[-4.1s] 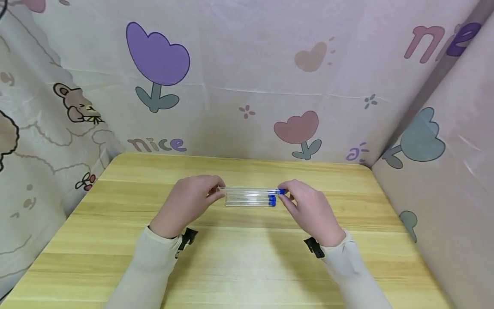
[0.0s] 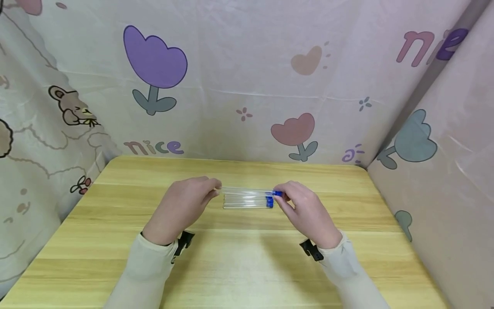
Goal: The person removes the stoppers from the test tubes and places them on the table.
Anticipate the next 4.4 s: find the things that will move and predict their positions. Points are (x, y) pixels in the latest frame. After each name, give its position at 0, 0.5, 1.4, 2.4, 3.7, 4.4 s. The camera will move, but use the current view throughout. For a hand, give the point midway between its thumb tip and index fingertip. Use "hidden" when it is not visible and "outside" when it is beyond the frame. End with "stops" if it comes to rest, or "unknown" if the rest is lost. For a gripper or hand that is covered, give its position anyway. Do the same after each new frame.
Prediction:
clear test tube: (246, 191) (247, 190) (254, 187) (249, 209) (250, 214) (248, 214)
blue stopper: (278, 194) (280, 190) (290, 185) (302, 188) (295, 193) (294, 193)
left hand: (213, 194) (215, 195) (223, 194) (221, 217) (224, 217) (218, 194)
right hand: (270, 199) (272, 196) (282, 189) (294, 193) (286, 197) (285, 194)

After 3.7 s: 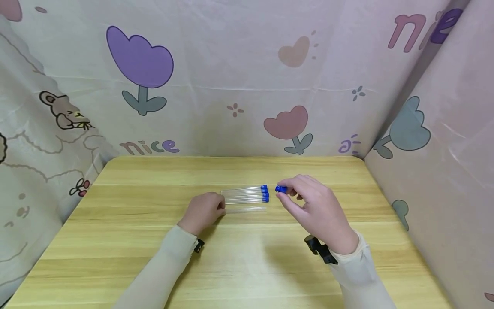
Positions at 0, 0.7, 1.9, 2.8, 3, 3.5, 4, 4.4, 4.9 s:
blue stopper: (282, 189) (282, 188) (292, 190) (294, 199) (293, 200) stops
left hand: (219, 214) (210, 192) (206, 198) (206, 199) (208, 199) (211, 200) (211, 200) (214, 203) (215, 203)
right hand: (274, 193) (273, 190) (286, 194) (289, 205) (291, 202) (269, 191) (275, 195) (269, 204) (268, 205)

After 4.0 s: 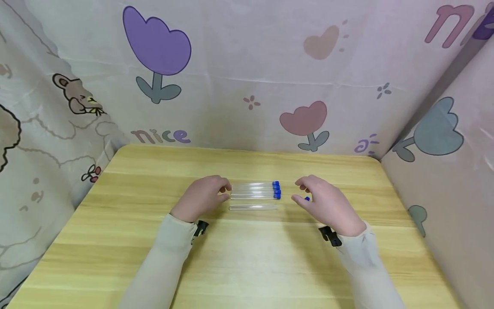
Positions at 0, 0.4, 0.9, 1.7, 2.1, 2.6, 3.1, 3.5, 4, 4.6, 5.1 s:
clear test tube: (253, 197) (253, 197) (254, 197) (254, 195) (257, 184) (258, 186) (259, 187) (259, 187) (258, 186) stops
blue stopper: (277, 197) (277, 197) (277, 197) (278, 194) (285, 182) (290, 185) (291, 188) (291, 186) stops
right hand: (290, 194) (285, 204) (284, 205) (285, 199) (287, 187) (284, 189) (284, 192) (284, 191) (282, 191) (281, 191) (283, 188)

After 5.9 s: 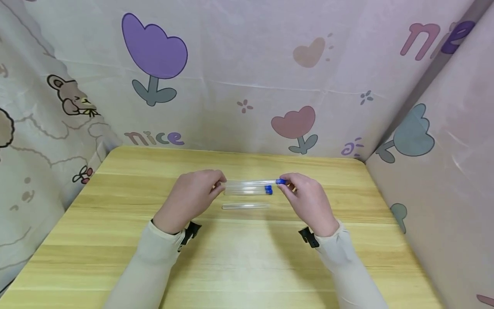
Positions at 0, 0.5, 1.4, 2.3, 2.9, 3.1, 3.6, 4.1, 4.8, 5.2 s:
clear test tube: (251, 184) (249, 186) (248, 189) (249, 188) (248, 189) (247, 189) (247, 188) (246, 185) (245, 216) (246, 213)
blue stopper: (281, 181) (279, 187) (277, 195) (280, 188) (278, 192) (278, 193) (280, 189) (283, 189) stops
left hand: (220, 188) (216, 189) (214, 188) (216, 191) (214, 190) (214, 189) (215, 192) (212, 189) (218, 207) (218, 212)
right hand: (274, 185) (271, 193) (271, 200) (274, 194) (271, 196) (270, 197) (273, 194) (277, 193) stops

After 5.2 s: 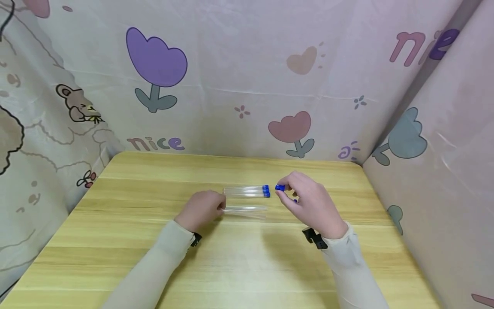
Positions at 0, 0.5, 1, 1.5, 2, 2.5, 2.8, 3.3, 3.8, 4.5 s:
blue stopper: (280, 188) (282, 186) (283, 186) (282, 185) (281, 191) (284, 195) (284, 203) (287, 207) (285, 208) hidden
left hand: (217, 213) (220, 210) (222, 207) (229, 188) (219, 182) (219, 183) (219, 185) (217, 192) (215, 188) (218, 193)
right hand: (274, 193) (277, 191) (277, 190) (275, 188) (273, 194) (279, 198) (280, 207) (282, 208) (275, 191) (278, 196)

